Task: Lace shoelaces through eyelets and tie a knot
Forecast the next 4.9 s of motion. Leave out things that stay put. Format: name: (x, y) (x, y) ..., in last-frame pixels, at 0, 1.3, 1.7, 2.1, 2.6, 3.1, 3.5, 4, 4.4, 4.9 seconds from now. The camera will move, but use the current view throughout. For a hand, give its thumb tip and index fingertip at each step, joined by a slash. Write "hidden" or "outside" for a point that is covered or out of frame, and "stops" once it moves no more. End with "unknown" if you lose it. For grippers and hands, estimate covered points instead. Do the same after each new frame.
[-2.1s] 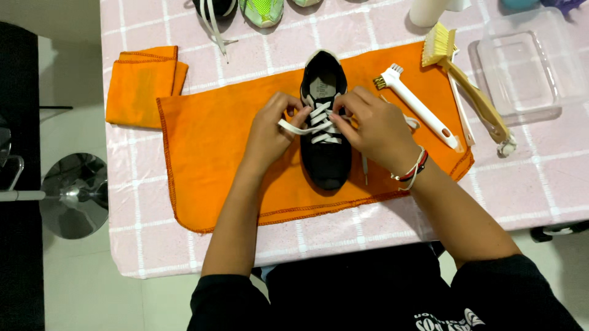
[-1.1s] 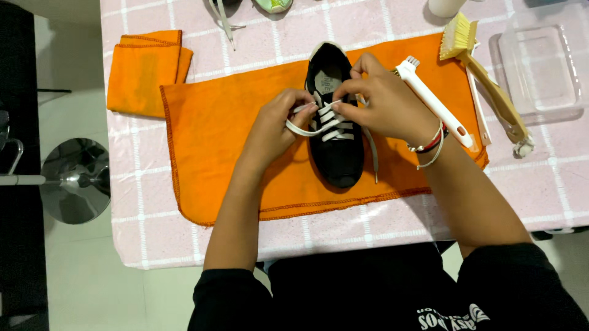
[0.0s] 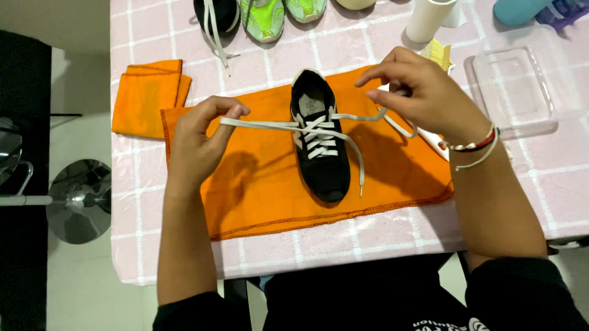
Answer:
white shoelace: (318, 129) (369, 44) (323, 53) (316, 46) (292, 84) (297, 86) (305, 87) (322, 125) (324, 125) (319, 126)
left hand: (237, 108)/(242, 111) (356, 68)/(342, 77) (297, 31)/(314, 51) outside outside/(318, 17) (265, 5)/(309, 72) (222, 91)/(274, 138) (238, 144)/(235, 160) (313, 135)/(300, 132) (290, 126)/(280, 124)
right hand: (369, 94)/(358, 88) (426, 13)/(416, 6) outside (386, 88)/(373, 81) (364, 51)/(371, 62) (316, 62)/(317, 58) (359, 69)/(373, 39) (408, 91)/(392, 86) (347, 122)/(345, 114) (348, 122)/(348, 119)

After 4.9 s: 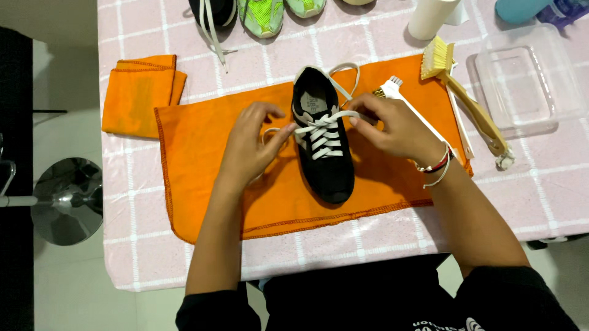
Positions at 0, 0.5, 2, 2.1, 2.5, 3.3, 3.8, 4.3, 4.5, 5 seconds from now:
left hand: (293, 125)/(282, 123) (326, 111)/(311, 121) (304, 116)/(305, 133) (312, 110)/(316, 123) (307, 106)/(322, 110) (324, 119)/(330, 109) (323, 129)/(329, 119) (321, 127)/(319, 125) (304, 132)/(298, 129) (295, 131)/(295, 121)
right hand: (352, 120)/(351, 117) (335, 120)/(326, 101) (342, 114)/(344, 124) (339, 112)/(334, 119) (343, 115)/(324, 105) (336, 115)/(313, 102) (337, 121)/(331, 97) (345, 110)/(341, 109) (369, 105)/(367, 106) (372, 108)/(370, 104)

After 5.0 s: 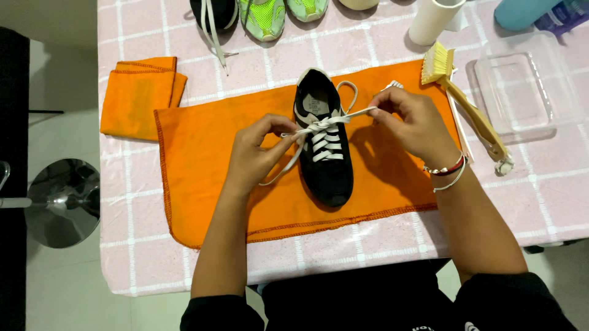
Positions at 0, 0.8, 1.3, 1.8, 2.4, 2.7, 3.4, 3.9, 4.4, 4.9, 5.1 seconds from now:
white shoelace: (325, 126) (329, 124) (334, 121) (335, 127) (332, 136) (324, 134) (324, 135) (328, 135) (330, 132) (320, 137) (323, 139)
left hand: (297, 136)/(296, 126) (329, 141)/(326, 118) (323, 134)/(328, 118) (324, 132)/(327, 119) (321, 131)/(322, 120) (299, 129)/(287, 109) (333, 228)/(334, 201) (328, 136)/(334, 116) (329, 135)/(328, 127) (324, 137)/(315, 122) (334, 150)/(311, 158)
right hand: (373, 113)/(371, 110) (361, 118)/(340, 90) (346, 123)/(345, 108) (348, 138)/(350, 128) (361, 229)/(337, 217) (336, 131)/(329, 111) (331, 128)/(322, 115) (331, 134)/(332, 122) (345, 129)/(353, 129) (326, 137)/(323, 123) (328, 132)/(325, 127)

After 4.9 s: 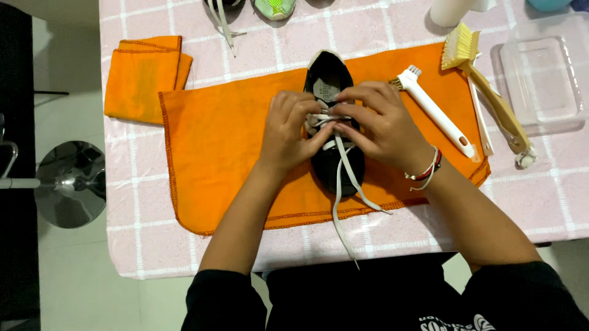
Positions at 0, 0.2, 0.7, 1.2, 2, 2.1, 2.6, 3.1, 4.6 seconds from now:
white shoelace: (331, 122) (334, 125) (336, 122) (338, 117) (338, 112) (337, 113) (339, 118) (341, 120) (337, 115)
left hand: (335, 122)/(327, 106) (345, 136)/(321, 144) (342, 154)/(328, 158) (328, 133)/(316, 118) (294, 113)/(295, 113) (298, 116)/(300, 113) (337, 117)/(337, 103) (334, 118)/(339, 109) (316, 122)/(319, 112)
right hand: (338, 122)/(335, 107) (340, 117)/(337, 112) (338, 113)/(338, 108) (360, 98)/(356, 92) (386, 99)/(383, 93) (385, 104)/(380, 98) (338, 127)/(349, 119) (362, 143)/(370, 149) (366, 109)/(363, 103)

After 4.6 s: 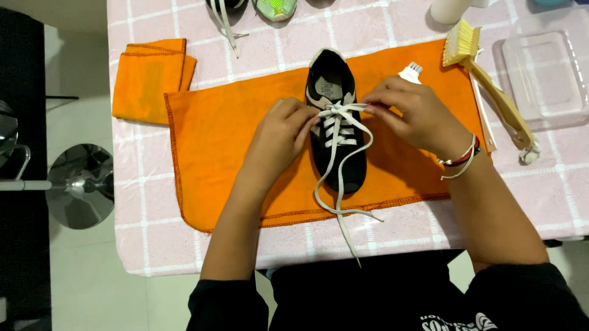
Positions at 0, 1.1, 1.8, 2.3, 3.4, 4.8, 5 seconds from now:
left hand: (318, 120)/(320, 110) (315, 118)/(317, 103) (312, 119)/(307, 113) (302, 112)/(311, 100) (311, 96)/(307, 86) (320, 111)/(320, 93) (321, 115)/(319, 112)
right hand: (367, 106)/(364, 101) (370, 100)/(367, 94) (379, 90)/(376, 79) (385, 96)/(376, 89) (347, 123)/(341, 110) (334, 115)/(331, 107) (332, 112)/(330, 103)

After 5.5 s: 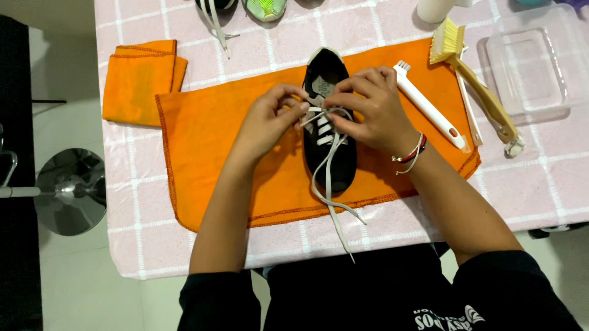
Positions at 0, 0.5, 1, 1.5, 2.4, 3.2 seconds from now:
left hand: (301, 109)/(305, 103) (309, 113)/(306, 74) (318, 121)/(314, 116) (291, 103)/(293, 110) (308, 113)/(303, 113) (312, 105)/(318, 85)
right hand: (328, 111)/(325, 104) (328, 110)/(326, 101) (327, 111)/(326, 101) (327, 112)/(325, 104) (328, 111)/(327, 102) (360, 86)/(347, 78)

